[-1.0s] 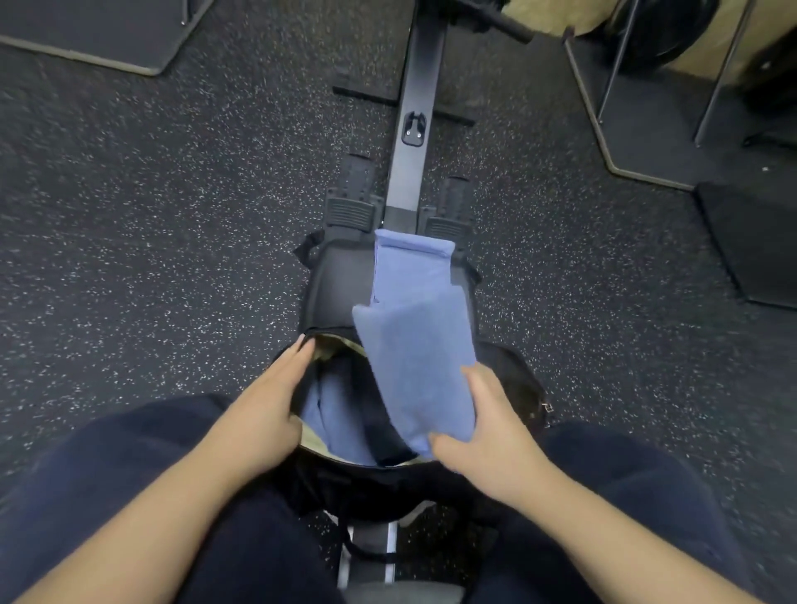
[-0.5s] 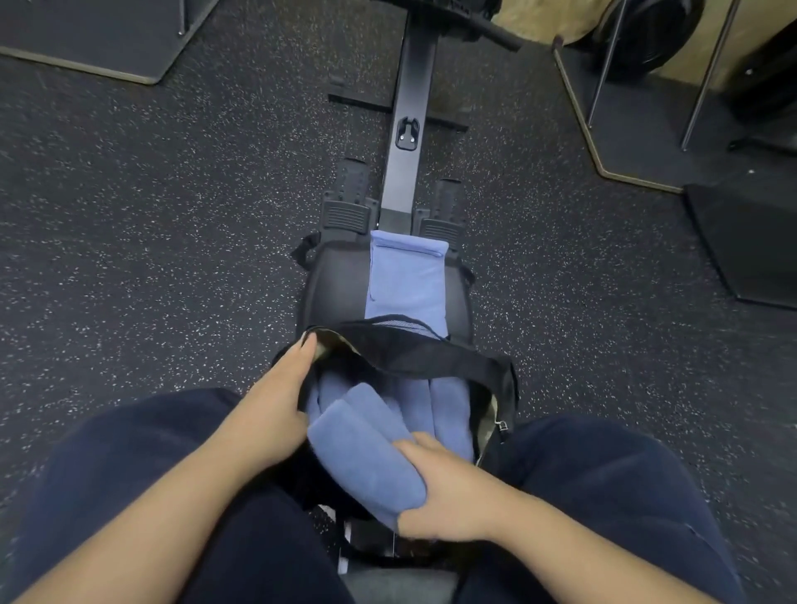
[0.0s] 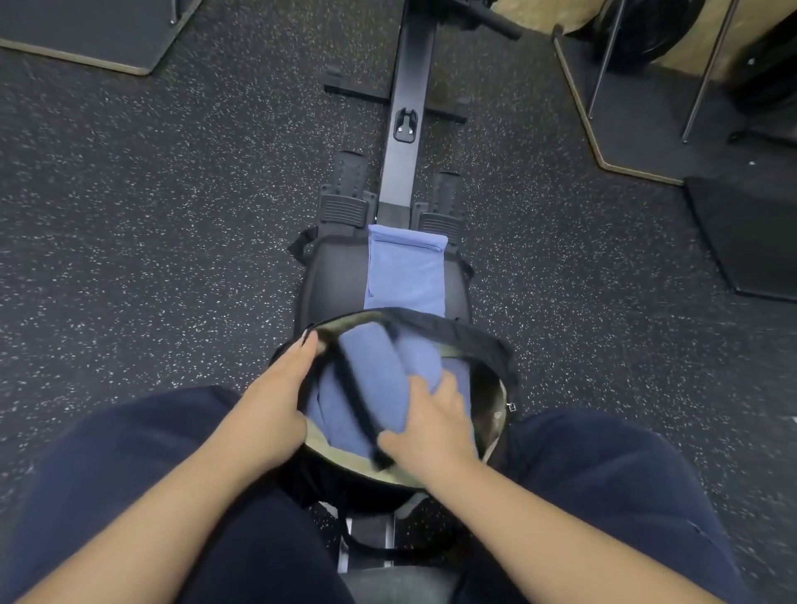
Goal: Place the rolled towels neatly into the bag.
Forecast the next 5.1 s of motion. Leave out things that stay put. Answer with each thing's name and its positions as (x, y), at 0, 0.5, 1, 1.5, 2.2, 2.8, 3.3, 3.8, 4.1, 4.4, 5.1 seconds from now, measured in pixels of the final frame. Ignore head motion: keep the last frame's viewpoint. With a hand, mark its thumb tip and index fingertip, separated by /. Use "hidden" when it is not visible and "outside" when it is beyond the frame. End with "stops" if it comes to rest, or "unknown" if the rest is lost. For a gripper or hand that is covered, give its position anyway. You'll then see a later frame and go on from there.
blue towel: (382, 384) (347, 393) (353, 387) stops
blue towel: (406, 274) (406, 274) (406, 274) (406, 281) (406, 297) (407, 307) (405, 303) (406, 310) (404, 311) (417, 243) (446, 355)
black duffel bag: (398, 417) (393, 419) (382, 414) stops
left hand: (293, 411)/(314, 325) (283, 406)/(310, 322) (363, 280)/(369, 266) (387, 247)/(395, 223) (397, 254)/(393, 253) (397, 280)/(393, 269) (398, 283)/(391, 280) (404, 306)/(393, 305) (390, 325)/(387, 303) (397, 268)/(386, 248) (418, 398)/(419, 340)
right hand: (386, 429)/(408, 388) (302, 438)/(332, 391) (419, 285)/(414, 297) (430, 245)/(432, 224) (429, 272)/(432, 263) (428, 284)/(425, 270) (421, 292)/(422, 270) (413, 314)/(422, 297) (420, 319)/(417, 293) (421, 273)/(462, 217) (421, 360)/(486, 297)

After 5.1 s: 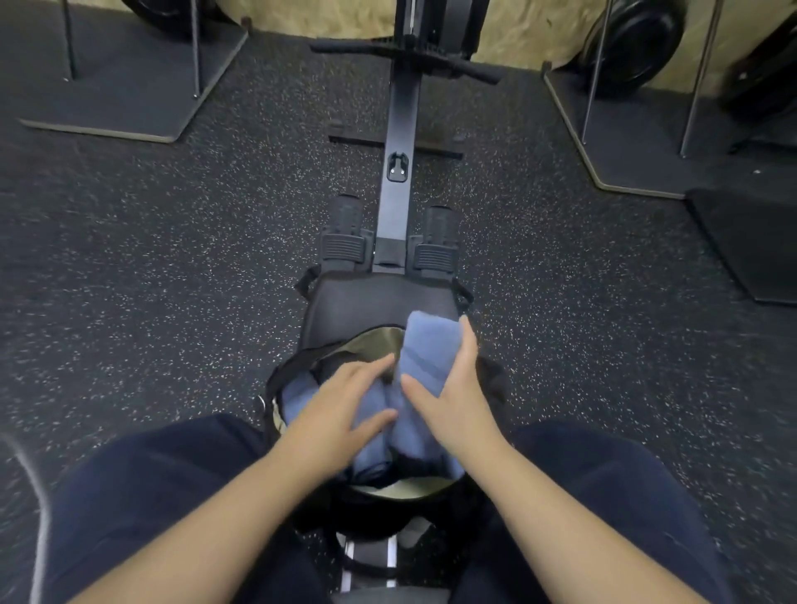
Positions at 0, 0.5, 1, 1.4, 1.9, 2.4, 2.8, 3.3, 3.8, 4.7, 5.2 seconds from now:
blue towel: (426, 374) (394, 402) (417, 418) (390, 422) (389, 410) (389, 410) (389, 410) (389, 410) hidden hidden hidden
black duffel bag: (386, 430) (380, 435) (380, 442) (375, 446) (375, 442) (370, 439) (367, 436) (370, 437) (387, 439) (410, 381) (401, 313)
left hand: (395, 414)/(397, 360) (276, 425)/(276, 398) (412, 452)/(407, 429) (361, 511)/(398, 421) (454, 415)/(452, 408) (506, 420)/(521, 387) (521, 387)/(510, 377) (513, 409)/(508, 407) (378, 408)/(378, 415) (370, 310)/(370, 318) (307, 239)/(307, 247)
right hand: (401, 380)/(459, 318) (385, 402)/(418, 370) (483, 430)/(481, 397) (497, 403)/(487, 377) (492, 405)/(482, 385) (510, 404)/(508, 373) (536, 408)/(526, 369) (529, 397)/(524, 373) (547, 413)/(526, 396) (418, 308)/(410, 313) (429, 234)/(422, 239)

